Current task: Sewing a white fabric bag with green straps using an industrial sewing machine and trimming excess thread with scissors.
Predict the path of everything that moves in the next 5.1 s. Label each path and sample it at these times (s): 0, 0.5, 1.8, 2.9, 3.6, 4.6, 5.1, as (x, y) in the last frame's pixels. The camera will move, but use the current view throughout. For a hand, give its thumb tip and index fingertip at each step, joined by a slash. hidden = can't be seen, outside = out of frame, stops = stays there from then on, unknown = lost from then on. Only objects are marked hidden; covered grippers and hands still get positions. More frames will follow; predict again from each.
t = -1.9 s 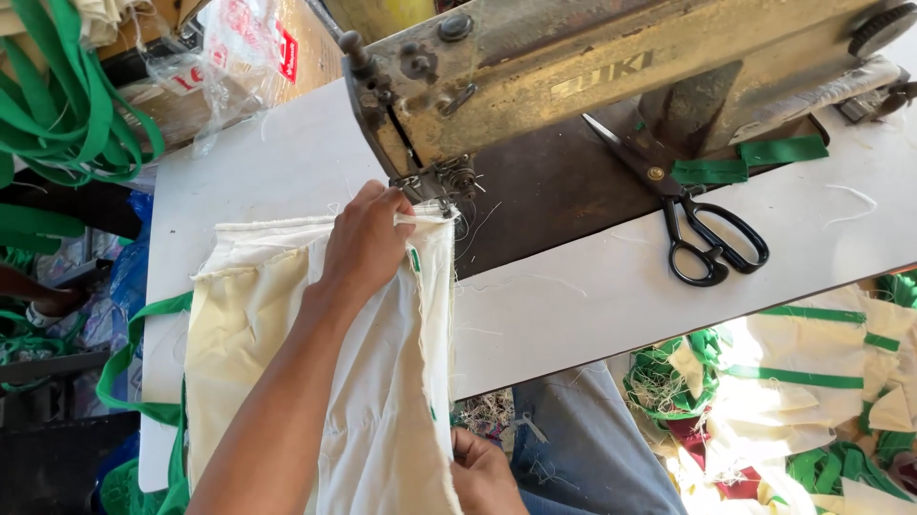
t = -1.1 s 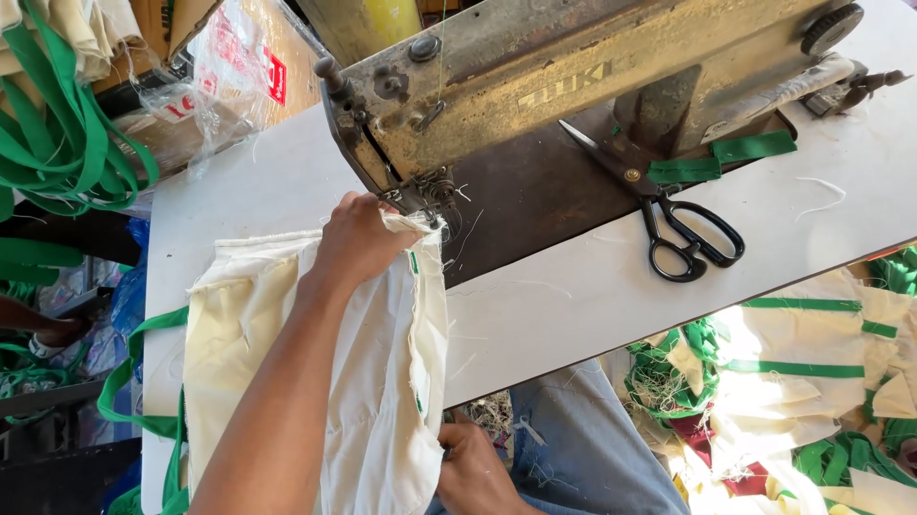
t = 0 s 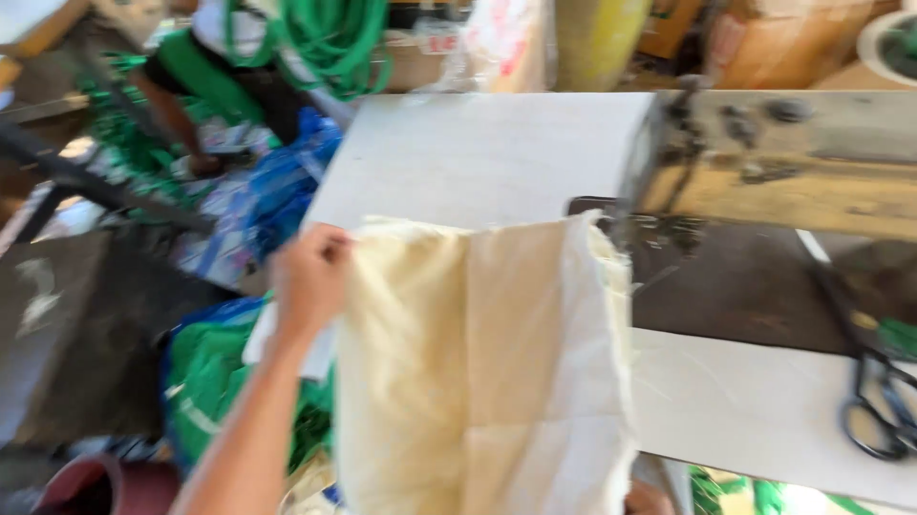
cream-white fabric bag with green straps: (476, 379) (455, 332) (450, 354) (444, 332) (444, 336) (438, 342) (455, 345)
left hand: (340, 241)/(337, 238) (499, 224)/(507, 191) (576, 248)/(573, 248) (585, 254)/(583, 247) (559, 318)/(538, 332) (588, 384)/(587, 293) (572, 402)/(590, 291)
right hand: (562, 501)/(573, 507) (558, 472)/(553, 479) (561, 486)/outside (624, 385)/(644, 296) (602, 386)/(601, 333) (589, 483)/(586, 470) (606, 495)/(599, 507)

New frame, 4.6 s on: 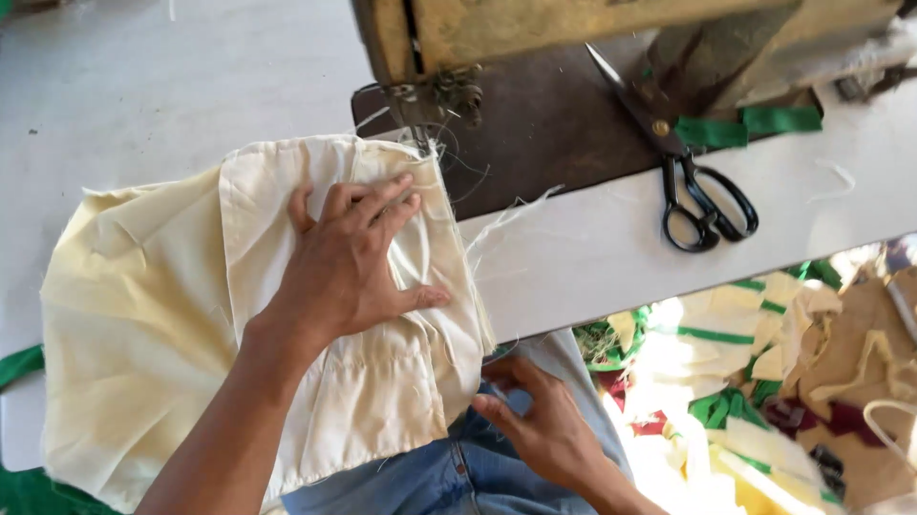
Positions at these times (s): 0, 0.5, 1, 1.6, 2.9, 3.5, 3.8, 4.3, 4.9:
cream-white fabric bag with green straps: (258, 326) (273, 324) (277, 320) (273, 313) (255, 324) (253, 318) (253, 320) (250, 296) (247, 279)
left hand: (447, 296)/(415, 197) (438, 322)/(416, 194) (447, 291)/(417, 193) (442, 271)/(416, 209) (419, 216)/(411, 159) (426, 207)/(414, 157) (432, 212)/(413, 155) (429, 195)/(411, 141) (432, 228)/(423, 221)
right hand: (479, 391)/(479, 374) (494, 396)/(493, 409) (482, 385)/(505, 380) (484, 397)/(487, 384) (477, 368)/(455, 348) (486, 364)/(467, 349) (487, 368)/(471, 354) (491, 325)/(463, 319) (476, 328)/(460, 320)

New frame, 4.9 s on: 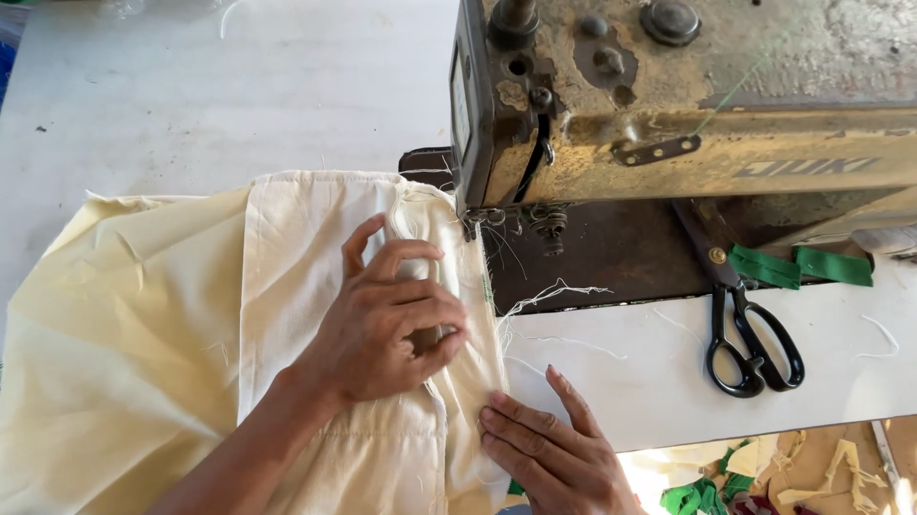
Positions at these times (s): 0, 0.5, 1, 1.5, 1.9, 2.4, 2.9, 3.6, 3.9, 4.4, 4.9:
cream-white fabric bag with green straps: (255, 369) (258, 373) (275, 380) (265, 368) (257, 328) (253, 336) (250, 343) (257, 344) (256, 341) (260, 340) (253, 322)
left hand: (469, 339)/(458, 325) (455, 245)/(455, 258) (487, 377)/(482, 327) (473, 368)/(473, 305) (461, 318)/(467, 257) (442, 229)/(447, 208) (447, 194)/(422, 196) (432, 187)/(436, 178) (458, 290)/(465, 259) (456, 326)/(474, 275) (452, 308)/(470, 257)
right hand: (500, 461)/(482, 443) (512, 462)/(483, 444) (512, 460)/(486, 441) (505, 464)/(486, 445) (500, 406)/(473, 388) (491, 405)/(472, 386) (487, 409)/(473, 388) (500, 403)/(477, 389) (500, 398)/(474, 385) (501, 410)/(483, 391) (490, 384)/(474, 368)

